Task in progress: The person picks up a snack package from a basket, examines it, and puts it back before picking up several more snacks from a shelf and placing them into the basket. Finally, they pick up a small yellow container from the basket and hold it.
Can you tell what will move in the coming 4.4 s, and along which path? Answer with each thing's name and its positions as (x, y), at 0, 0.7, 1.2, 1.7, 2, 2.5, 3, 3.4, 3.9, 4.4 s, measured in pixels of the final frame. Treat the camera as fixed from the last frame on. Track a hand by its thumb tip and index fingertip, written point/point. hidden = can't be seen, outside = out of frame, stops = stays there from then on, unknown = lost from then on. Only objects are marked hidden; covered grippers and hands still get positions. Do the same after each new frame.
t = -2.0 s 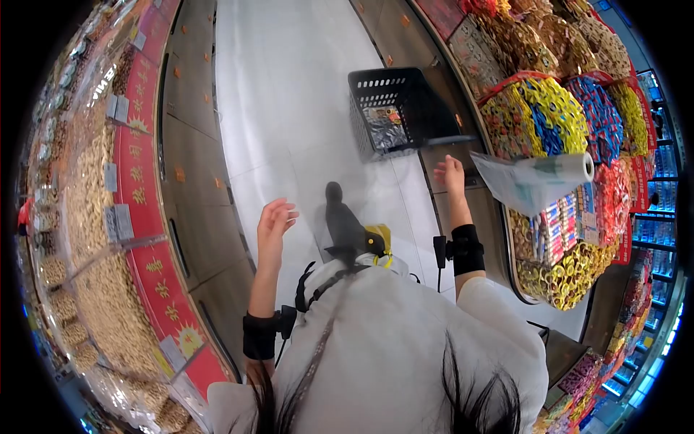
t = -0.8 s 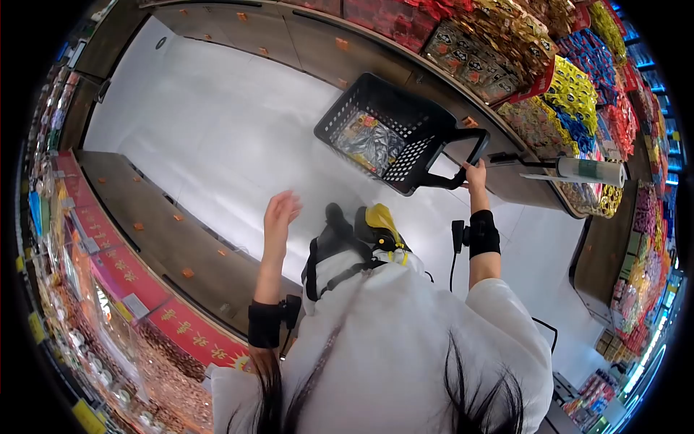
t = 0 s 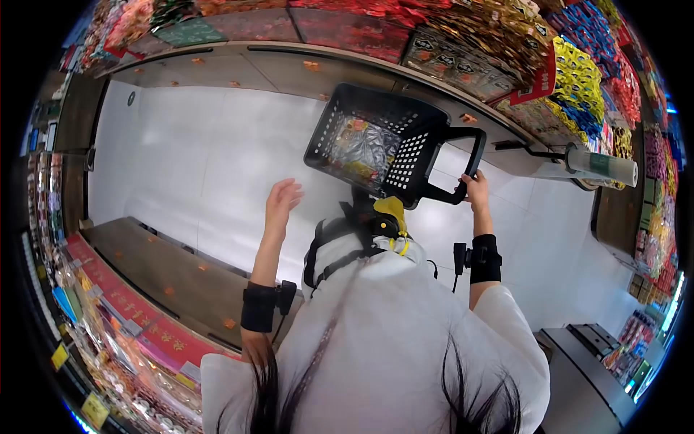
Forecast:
black plastic shopping basket: (373, 143) (347, 129) (322, 122) (320, 122) (325, 124) (324, 120) (337, 128) (347, 134) (353, 136) (344, 133)
left hand: (291, 186)/(294, 181) (282, 156)/(287, 153) (232, 138)/(239, 133) (221, 127)/(229, 123) (219, 119)/(227, 116) (223, 117)/(230, 113) (223, 122)/(231, 118) (225, 122)/(233, 119) (229, 121)/(236, 117) (232, 122)/(239, 118)
right hand: (464, 175)/(466, 172) (428, 153)/(432, 149) (406, 142)/(413, 144) (399, 138)/(408, 139) (403, 140)/(412, 141) (400, 140)/(412, 142) (417, 157)/(428, 160) (430, 165)/(441, 169) (435, 165)/(446, 169) (419, 139)/(439, 129)

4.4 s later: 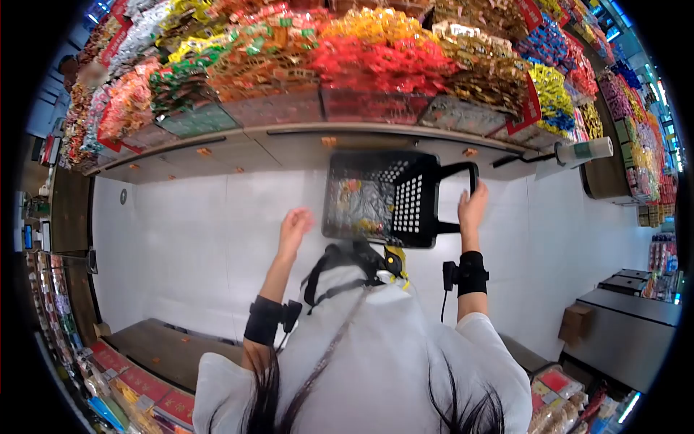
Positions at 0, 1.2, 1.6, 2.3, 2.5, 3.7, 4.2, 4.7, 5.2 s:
white and clear packet of brown braised snack: hidden (346, 186) (346, 186) (346, 186) (346, 186) (350, 187) (361, 174) (387, 167) (385, 194)
left hand: (304, 214)/(307, 209) (327, 202)/(326, 199) (333, 194)/(332, 191) (332, 183)/(333, 181) (338, 181)/(340, 177) (335, 181)/(337, 174) (336, 175)/(336, 167) (361, 198)/(374, 181) (380, 209)/(384, 198)
right hand: (467, 191)/(480, 180) (373, 204)/(376, 196) (363, 199)/(367, 195) (353, 197)/(355, 198) (351, 201)/(351, 203) (352, 201)/(352, 199) (362, 191)/(363, 194) (402, 210)/(399, 210) (420, 196)/(416, 180)

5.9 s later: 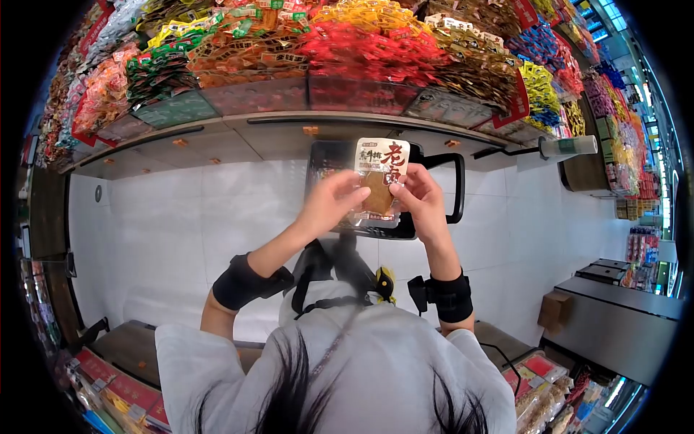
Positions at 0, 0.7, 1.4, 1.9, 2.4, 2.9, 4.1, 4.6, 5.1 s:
white and clear packet of brown braised snack: (378, 181) (568, 262) (592, 263) (591, 164) (585, 107) (572, 60) outside outside outside
left hand: (366, 192)/(369, 184) (495, 229)/(493, 217) (538, 237)/(535, 229) (545, 151)/(543, 145) (554, 99)/(553, 95) (548, 53)/(544, 49) outside outside outside
right hand: (393, 186)/(393, 169) (511, 234)/(510, 220) (546, 240)/(546, 229) (563, 152)/(560, 145) (571, 88)/(569, 86) (562, 51)/(561, 50) outside outside outside

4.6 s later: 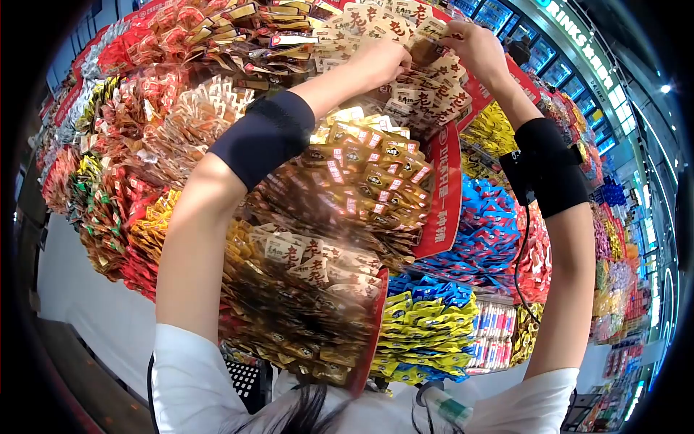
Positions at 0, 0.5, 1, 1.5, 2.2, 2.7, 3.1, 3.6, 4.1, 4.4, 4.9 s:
white and clear packet of brown braised snack: (429, 42) (419, 47) (414, 48) (412, 49) hidden hidden hidden hidden hidden hidden hidden
left hand: (401, 68)/(405, 65) (399, 65)/(398, 64) (401, 66)/(397, 65) (400, 66)/(397, 65) (361, 84)/(358, 65) (252, 264)/(248, 232) (203, 373)/(190, 348) outside/(195, 429) outside outside outside
right hand: (444, 40)/(446, 34) (437, 51)/(436, 50) (428, 53)/(427, 53) (426, 58)/(423, 58) (445, 118)/(452, 100) (379, 281)/(388, 240) (307, 348)/(315, 304) outside/(240, 433) outside outside outside

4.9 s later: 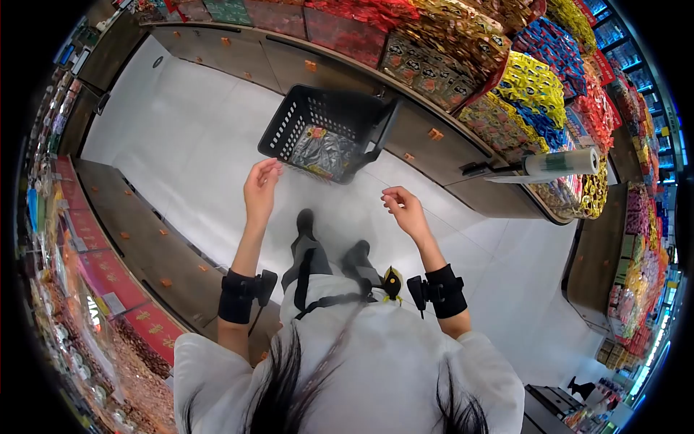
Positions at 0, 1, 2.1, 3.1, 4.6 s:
left hand: (274, 169)/(275, 161) (225, 135)/(229, 130) (256, 102)/(260, 100) (285, 94)/(288, 93) (297, 109)/(301, 107)
right hand: (386, 199)/(385, 194) (310, 155)/(311, 156) (318, 134)/(319, 135) (323, 145)/(322, 146) (312, 165)/(313, 167)

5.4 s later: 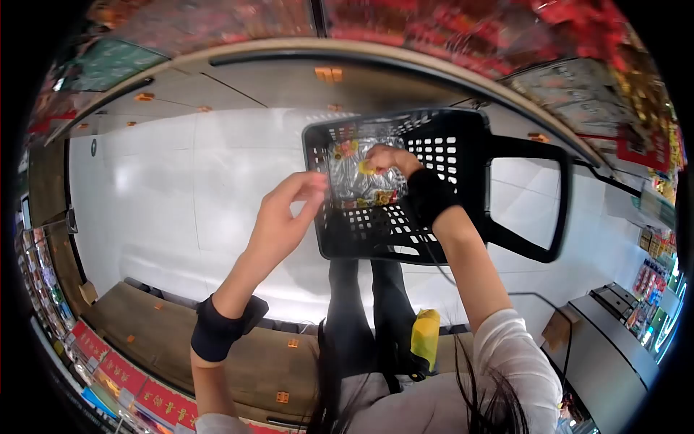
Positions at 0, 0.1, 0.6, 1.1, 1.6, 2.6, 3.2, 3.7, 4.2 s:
small yellow snack container: (368, 166) (370, 164) outside (580, 429) (602, 396) (658, 291) (670, 256) (677, 223) (678, 204)
left hand: (318, 194)/(324, 180) (313, 216)/(315, 198) outside (570, 432)/outside (598, 399)/(602, 399) (659, 285)/(660, 285) (670, 258)/(672, 253) (677, 225)/(679, 221) (677, 207)/(678, 203)
right hand: (365, 169)/(369, 169) (368, 167)/(368, 166) (537, 430)/outside (577, 425)/(585, 428) (597, 396)/(600, 399) (655, 296)/(657, 297) (668, 259)/(669, 258) (676, 224)/(678, 223) (676, 200)/(677, 197)

